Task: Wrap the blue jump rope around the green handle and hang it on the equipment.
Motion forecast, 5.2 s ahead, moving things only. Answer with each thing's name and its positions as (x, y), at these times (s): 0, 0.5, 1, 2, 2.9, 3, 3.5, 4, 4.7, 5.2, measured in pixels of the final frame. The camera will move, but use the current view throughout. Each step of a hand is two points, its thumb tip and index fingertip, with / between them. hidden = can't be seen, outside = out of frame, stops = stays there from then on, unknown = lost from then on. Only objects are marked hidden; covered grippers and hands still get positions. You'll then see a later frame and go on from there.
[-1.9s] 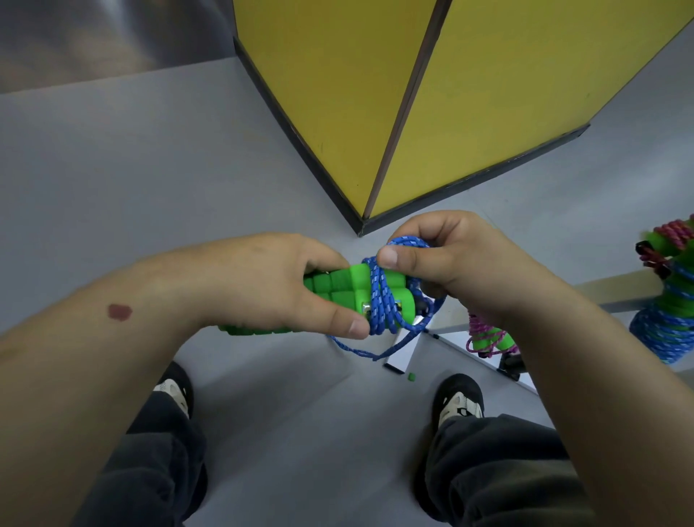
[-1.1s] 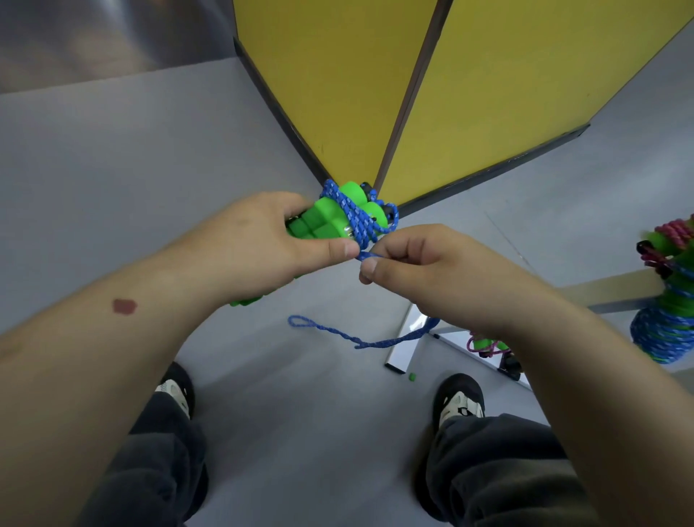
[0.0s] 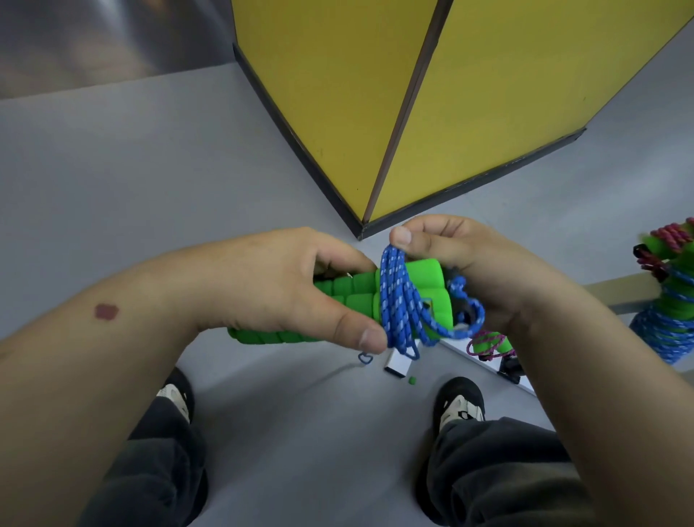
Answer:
blue jump rope with green handles: (363, 302) (335, 213) (348, 274) (354, 210) (362, 219) (366, 231) (401, 278) (350, 201) (365, 261) (347, 298)
left hand: (391, 349)/(396, 310) (387, 224)/(336, 214) (379, 323)/(344, 264) (379, 248)/(339, 202) (375, 254)/(363, 196) (380, 274)/(357, 210) (363, 323)/(390, 239) (348, 232)/(314, 171) (344, 269)/(369, 193) (342, 289)/(386, 241)
right hand: (397, 241)/(397, 256) (376, 245)/(372, 284) (385, 255)/(392, 277) (378, 256)/(371, 293) (397, 244)/(407, 262) (403, 250)/(420, 268) (417, 216)/(419, 232) (371, 250)/(371, 286) (404, 248)/(393, 242) (418, 193)/(416, 221)

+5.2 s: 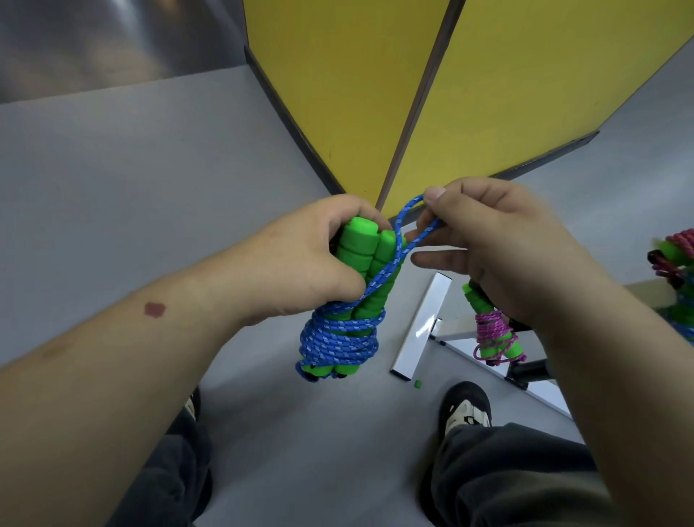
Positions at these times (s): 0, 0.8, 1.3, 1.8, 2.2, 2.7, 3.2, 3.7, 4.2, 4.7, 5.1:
blue jump rope with green handles: (354, 299) (347, 301) (346, 305) (362, 281) (358, 264) (426, 272) (509, 337) (478, 329) (456, 312) (453, 315) (476, 322)
left hand: (349, 291)/(394, 242) (380, 256)/(405, 215) (419, 259)/(382, 192) (370, 251)/(379, 215) (351, 238)/(353, 195) (481, 208)/(397, 166) (504, 271)/(477, 249) (484, 281)/(473, 265) (472, 267)/(462, 259) (473, 268)/(475, 269) (473, 281)/(483, 278)
right hand: (428, 195)/(425, 223) (428, 180)/(422, 187) (414, 219)/(425, 205) (398, 212)/(414, 200) (411, 268)/(407, 224) (475, 249)/(449, 210) (552, 312)/(521, 288) (505, 303)/(494, 286) (490, 278)/(485, 266) (483, 281)/(492, 273) (491, 296)/(494, 277)

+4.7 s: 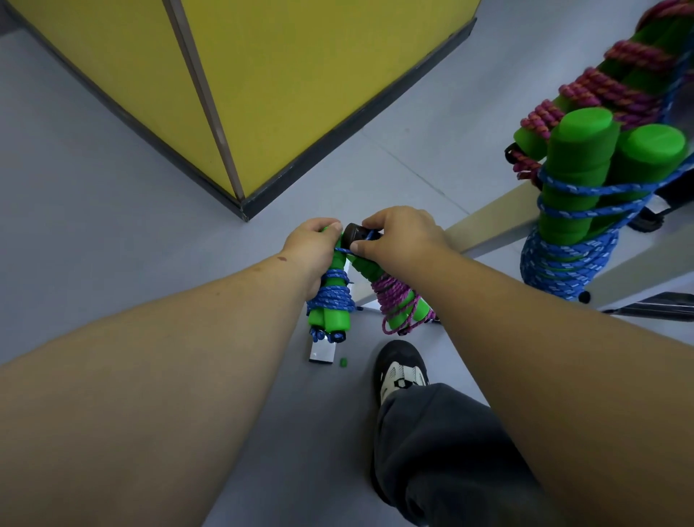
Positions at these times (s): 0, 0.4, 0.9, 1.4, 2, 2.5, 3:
blue jump rope with green handles: (333, 289) (362, 289) (367, 291) (358, 290) (351, 284) (349, 283) (356, 288)
left hand: (339, 225)/(344, 225) (344, 241)/(356, 233) (343, 261)/(340, 233) (322, 260)/(331, 223) (302, 256)/(316, 215) (291, 267)/(302, 227) (353, 261)/(351, 235)
right hand: (349, 240)/(363, 225) (365, 255)/(366, 229) (372, 259)/(375, 227) (379, 253)/(374, 234) (397, 264)/(382, 219) (395, 264)/(384, 214) (370, 254)/(372, 233)

